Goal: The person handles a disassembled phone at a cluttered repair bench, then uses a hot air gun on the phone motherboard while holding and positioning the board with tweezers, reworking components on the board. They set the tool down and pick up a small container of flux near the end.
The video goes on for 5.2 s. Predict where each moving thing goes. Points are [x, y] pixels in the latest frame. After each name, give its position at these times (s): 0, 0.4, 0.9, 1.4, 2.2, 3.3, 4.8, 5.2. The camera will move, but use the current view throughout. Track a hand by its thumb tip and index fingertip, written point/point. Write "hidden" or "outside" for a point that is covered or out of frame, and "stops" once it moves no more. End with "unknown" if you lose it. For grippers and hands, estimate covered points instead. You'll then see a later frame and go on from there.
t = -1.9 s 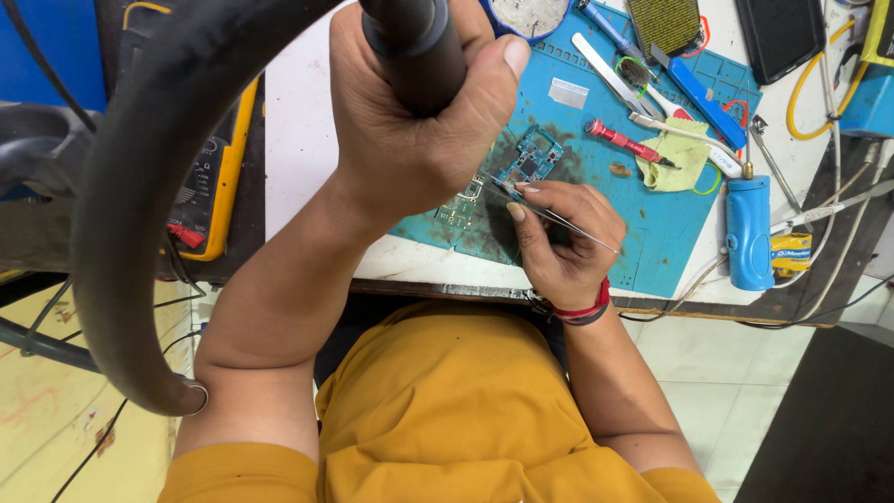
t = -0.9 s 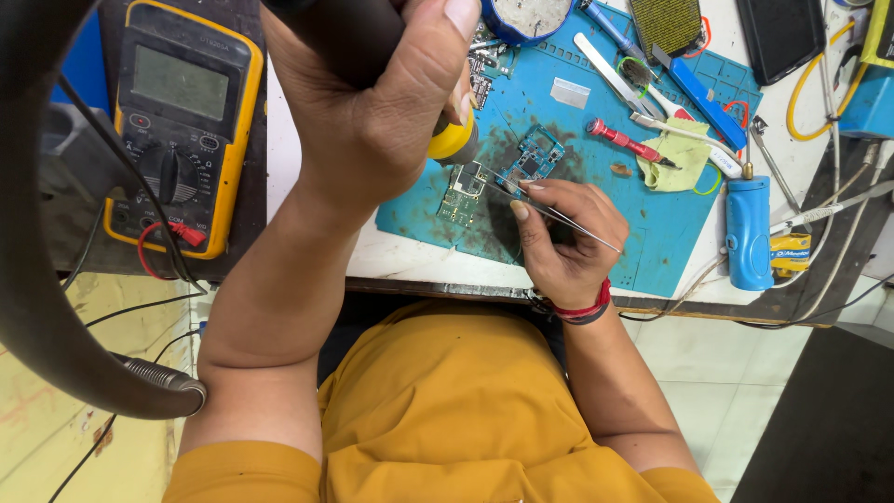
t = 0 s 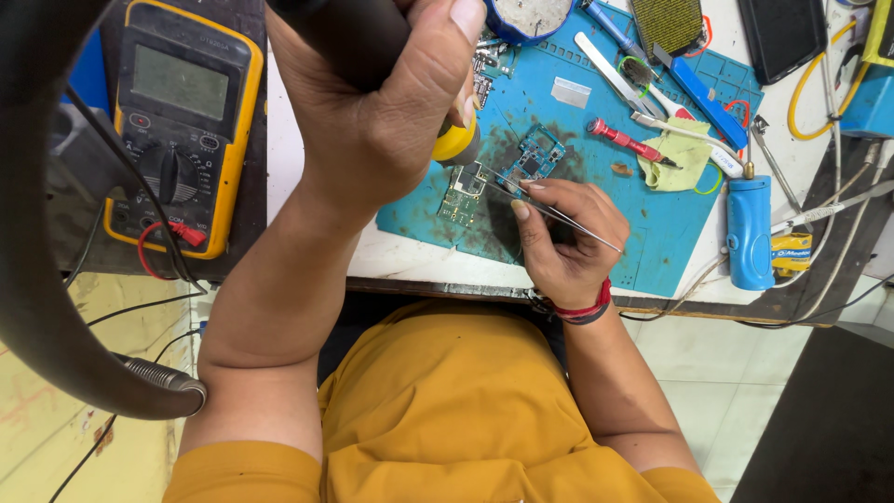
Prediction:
black and yellow hot air gun: [388, 67] [389, 70] [389, 73] [396, 74] [332, 90] [307, 70] [312, 55] [370, 35]
metal tweezers: [550, 211] [550, 212] [548, 213] [551, 215] [494, 193] [520, 223] [508, 219] [508, 218]
green phone motherboard: [462, 194] [462, 194] [462, 194] [462, 194] [444, 190] stops
left hand: [470, 10]/[458, 47] [471, 11]/[450, 51] [475, 20]/[456, 56] [483, 22]/[461, 70] outside/[330, 57] outside/[364, 44] outside/[396, 31] [446, 0]/[424, 73]
right hand: [517, 198]/[534, 190] [517, 197]/[533, 190] [515, 198]/[532, 191] [521, 200]/[535, 193] [461, 220]/[475, 182] [478, 218]/[489, 195] [471, 211]/[482, 190] [470, 208]/[481, 188]

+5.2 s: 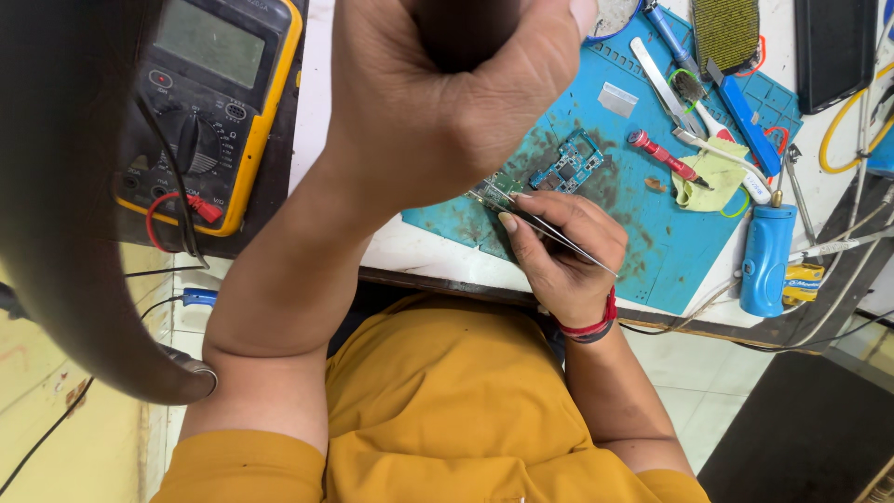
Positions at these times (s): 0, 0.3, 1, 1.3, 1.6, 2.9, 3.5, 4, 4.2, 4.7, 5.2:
black and yellow hot air gun: [468, 42] [488, 43] [494, 47] [495, 47] [495, 47] [509, 54] [527, 58] [530, 59] [527, 60] [513, 59] [479, 49]
metal tweezers: [548, 232] [549, 230] [551, 229] [549, 227] [550, 227] [556, 232] [559, 232] stops
green phone motherboard: [492, 193] [496, 194] [500, 197] [499, 196] [498, 196] [503, 201] [506, 205] [506, 205] [508, 205] [509, 202] [506, 193]
left hand: [558, 16]/[520, 90] [587, 13]/[520, 88] [592, 24]/[516, 95] [593, 23]/[516, 94] [594, 20]/[521, 92] [590, 33]/[522, 98] [612, 50]/[568, 99] [608, 58]/[578, 91] [599, 50]/[564, 97] [603, 39]/[529, 105] [579, 11]/[520, 94]
right hand: [507, 216]/[524, 199] [511, 215]/[525, 198] [511, 214]/[525, 196] [510, 212]/[526, 194] [508, 212]/[524, 197] [513, 216]/[528, 200] [517, 214]/[534, 199] [519, 215]/[534, 199] [518, 216]/[534, 201] [525, 213]/[540, 205] [524, 202]/[543, 191]

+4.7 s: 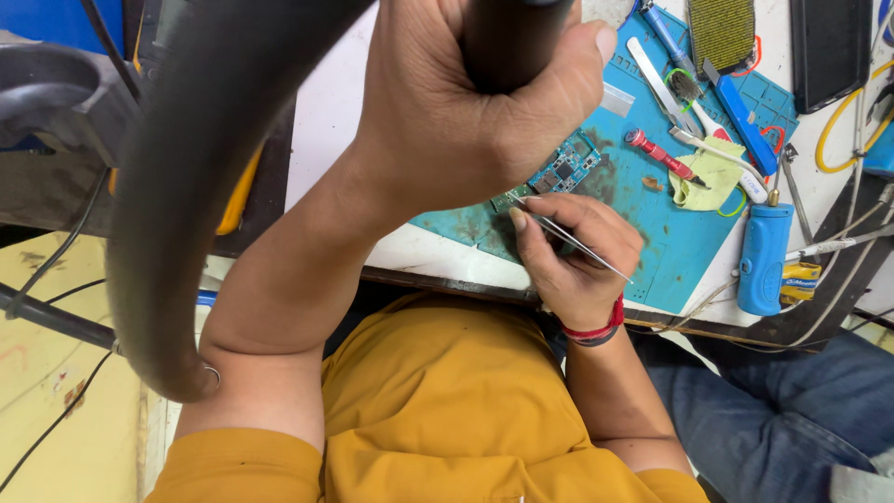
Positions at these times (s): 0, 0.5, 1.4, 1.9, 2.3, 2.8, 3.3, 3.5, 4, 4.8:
black and yellow hot air gun: [508, 56] [475, 46] [474, 40] [478, 39] [480, 43] [498, 49] [504, 45] [504, 45] [509, 45] [483, 43]
left hand: [597, 37]/[524, 102] [574, 9]/[515, 91] [567, 9]/[522, 86] [569, 7]/[519, 92] [573, 14]/[514, 104] [588, 11]/[556, 76] [591, 7]/[531, 88] [590, 8]/[537, 77] [598, 7]/[550, 73] [580, 14]/[525, 96]
right hand: [522, 211]/[537, 203] [520, 200]/[539, 190] [514, 198]/[534, 185] [509, 197]/[531, 187] [508, 199]/[531, 190] [511, 201]/[533, 191] [513, 202]/[533, 195] [513, 202]/[531, 195] [510, 204]/[531, 198] [529, 209]/[547, 205]

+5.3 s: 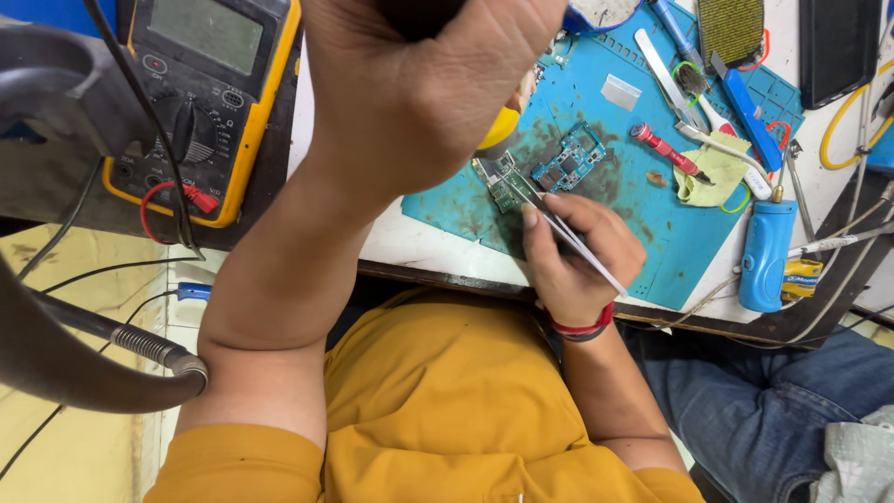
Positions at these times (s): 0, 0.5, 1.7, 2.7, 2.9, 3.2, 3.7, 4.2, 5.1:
black and yellow hot air gun: [447, 56] [437, 54] [440, 175] hidden hidden hidden hidden outside [190, 179]
metal tweezers: [566, 235] [573, 213] [622, 299] [626, 310] [628, 311] [632, 303] stops
left hand: outside/[523, 61] outside/[519, 56] [361, 94]/[408, 112] outside unknown
right hand: [533, 207]/[552, 197] [540, 193]/[553, 184] [609, 273]/[630, 278] [607, 284]/[630, 286] [606, 284]/[630, 287] [606, 279]/[632, 278] stops

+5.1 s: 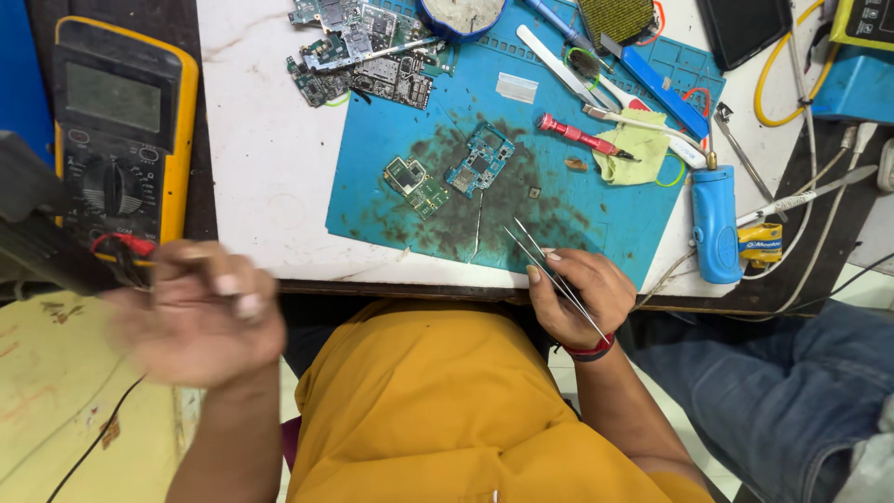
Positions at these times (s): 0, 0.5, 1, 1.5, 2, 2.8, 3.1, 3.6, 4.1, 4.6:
metal tweezers: [557, 284] [566, 273] [576, 263] [577, 263] [579, 262] [618, 237] [620, 224] [620, 224] [606, 258] [597, 250]
green phone motherboard: [415, 186] [415, 186] [423, 187] [422, 188] [415, 179] [404, 165] stops
left hand: [126, 304]/[198, 262] [462, 225]/[438, 183] [471, 223]/[450, 187] [428, 212]/[407, 172] [485, 213]/[445, 155] [526, 265]/[512, 221] [543, 269]/[529, 207] [532, 265]/[516, 218] [513, 252]/[499, 218] [525, 257]/[510, 210]
right hand: [534, 263]/[553, 257] [543, 256]/[567, 251] [553, 246]/[577, 241] [556, 246]/[578, 241] [561, 245]/[584, 239] [592, 225]/[604, 216] [597, 212]/[601, 208] [590, 218]/[598, 208] [575, 248]/[593, 236] [573, 236]/[586, 228]

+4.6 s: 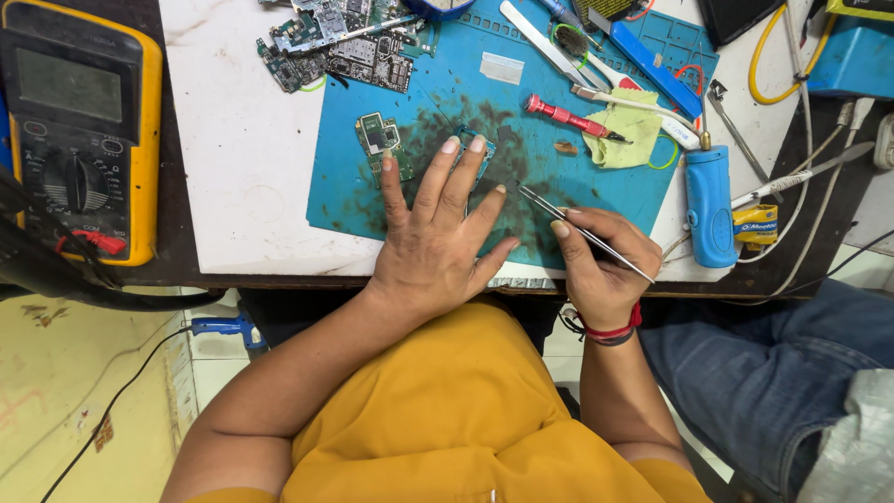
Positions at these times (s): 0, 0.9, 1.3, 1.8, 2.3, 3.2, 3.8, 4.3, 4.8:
metal tweezers: [587, 235] [591, 236] [594, 241] [527, 269] [521, 267] [530, 271] [569, 266] [515, 271] [537, 271]
round blue flux container: [440, 4] [440, 4] [436, 109] [431, 225] [429, 229] [425, 229] [426, 235] [422, 232] [420, 228]
left hand: [513, 244]/[496, 196] [458, 54]/outside unknown
right hand: [561, 221]/[575, 212] [575, 225]/[596, 216] [577, 233]/[599, 222] [506, 264]/[523, 254] [499, 259]/[511, 250] [509, 261]/[532, 258] [550, 257]/[570, 251] [492, 265]/[508, 259] [520, 262]/[539, 260]

